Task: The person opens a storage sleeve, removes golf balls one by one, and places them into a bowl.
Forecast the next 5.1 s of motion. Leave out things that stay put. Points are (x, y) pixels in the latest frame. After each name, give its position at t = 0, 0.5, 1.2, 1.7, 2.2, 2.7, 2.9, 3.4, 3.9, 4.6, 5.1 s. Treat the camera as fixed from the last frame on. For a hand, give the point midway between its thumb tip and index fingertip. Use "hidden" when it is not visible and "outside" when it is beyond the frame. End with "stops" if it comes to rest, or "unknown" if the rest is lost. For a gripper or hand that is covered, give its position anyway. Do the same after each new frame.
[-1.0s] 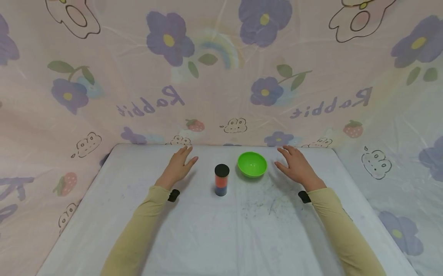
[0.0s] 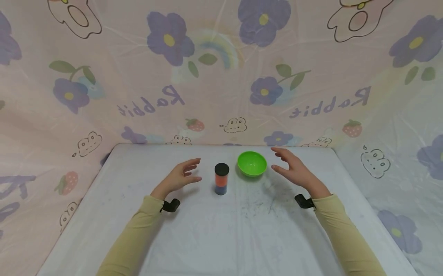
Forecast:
black tube cap: (221, 169) (221, 169) (221, 169) (221, 169) (221, 169) (221, 169) (223, 169) (230, 170) (235, 171) (242, 173) (245, 174)
orange golf ball: (221, 177) (221, 177) (221, 177) (222, 177) (221, 177) (221, 177) (222, 177) (227, 177) (230, 177) (235, 177) (237, 178)
left hand: (202, 170) (209, 176) (218, 181) (222, 184) (223, 184) (224, 185) (224, 184) (227, 184) (229, 184) stops
right hand: (275, 158) (272, 161) (266, 164) (259, 169) (253, 170) (247, 172) (244, 172) (238, 172) (236, 172) (239, 174) (242, 176)

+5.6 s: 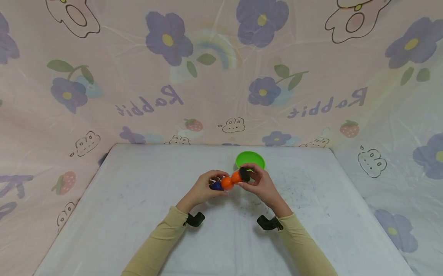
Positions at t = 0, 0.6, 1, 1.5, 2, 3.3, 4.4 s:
clear plastic tube: (228, 182) (225, 183) (225, 185) (226, 187) (226, 188) (220, 185) (215, 179)
black tube cap: (244, 175) (242, 176) (242, 179) (243, 182) (245, 183) (244, 182) (229, 186)
orange golf ball: (237, 177) (235, 179) (235, 182) (236, 184) (237, 185) (231, 181) (224, 173)
orange golf ball: (227, 183) (224, 184) (224, 186) (225, 188) (226, 189) (219, 185) (214, 180)
blue golf ball: (216, 186) (213, 185) (213, 186) (214, 188) (214, 189) (208, 187) (203, 183)
left hand: (230, 186) (227, 186) (226, 188) (228, 191) (229, 192) (222, 188) (217, 182)
right hand: (241, 176) (244, 176) (244, 182) (246, 184) (246, 185) (246, 183) (232, 186)

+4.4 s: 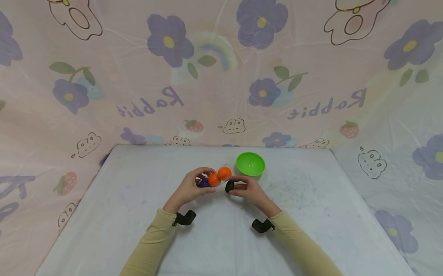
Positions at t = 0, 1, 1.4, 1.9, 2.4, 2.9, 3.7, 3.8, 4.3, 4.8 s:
clear plastic tube: (215, 179) (215, 178) (215, 178) (215, 179) (217, 176) (221, 172) (224, 174) stops
orange golf ball: (224, 173) (224, 172) (224, 172) (224, 173) (228, 171) (232, 169) (234, 172) stops
orange golf ball: (215, 180) (214, 179) (214, 179) (213, 179) (216, 177) (221, 173) (223, 175) (223, 175) stops
blue golf ball: (204, 183) (204, 182) (203, 182) (203, 182) (205, 178) (210, 174) (212, 174) (212, 174) (213, 171) (213, 170)
left hand: (217, 182) (217, 181) (217, 181) (217, 182) (219, 179) (223, 175) stops
right hand: (232, 187) (231, 185) (234, 185) (237, 186) (245, 178) (247, 170) (242, 172) stops

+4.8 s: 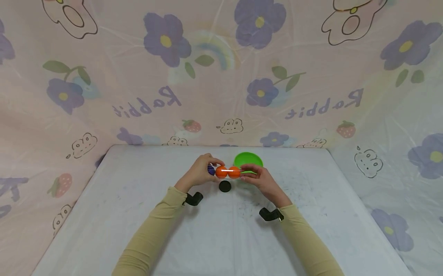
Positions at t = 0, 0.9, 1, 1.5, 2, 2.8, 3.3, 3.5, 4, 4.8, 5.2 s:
orange golf ball: (235, 172) (235, 173) (235, 173) (235, 174) (239, 174) (240, 174) (241, 174) (243, 172) (248, 167) (243, 165) (243, 167)
right hand: (243, 174) (243, 175) (243, 174) (243, 175) (243, 175) (243, 176) (243, 175) (245, 173) (251, 168) (246, 165) (245, 167)

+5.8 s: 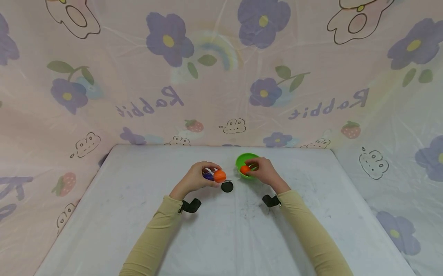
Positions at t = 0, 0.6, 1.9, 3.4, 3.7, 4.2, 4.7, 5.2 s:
orange golf ball: (219, 176) (220, 176) (221, 176) (221, 180) (225, 180) (236, 181) (240, 181) (242, 179)
blue golf ball: (208, 176) (209, 175) (210, 175) (212, 177) (214, 179) (222, 180) stops
right hand: (248, 169) (253, 163) (246, 173) (243, 182) stops

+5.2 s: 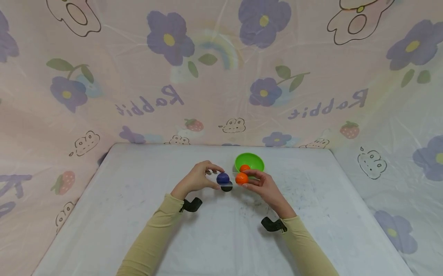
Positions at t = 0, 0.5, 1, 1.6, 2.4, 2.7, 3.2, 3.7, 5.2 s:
orange golf ball: (242, 179) (247, 175) (252, 170) (255, 166) (251, 170) stops
blue golf ball: (223, 179) (210, 178) (210, 180) (209, 182) (209, 183) (208, 183) (208, 183) (208, 183) (210, 180)
right hand: (245, 180) (250, 176) (255, 172) (257, 168) (253, 171) (253, 171) (253, 171) (254, 169) (245, 176)

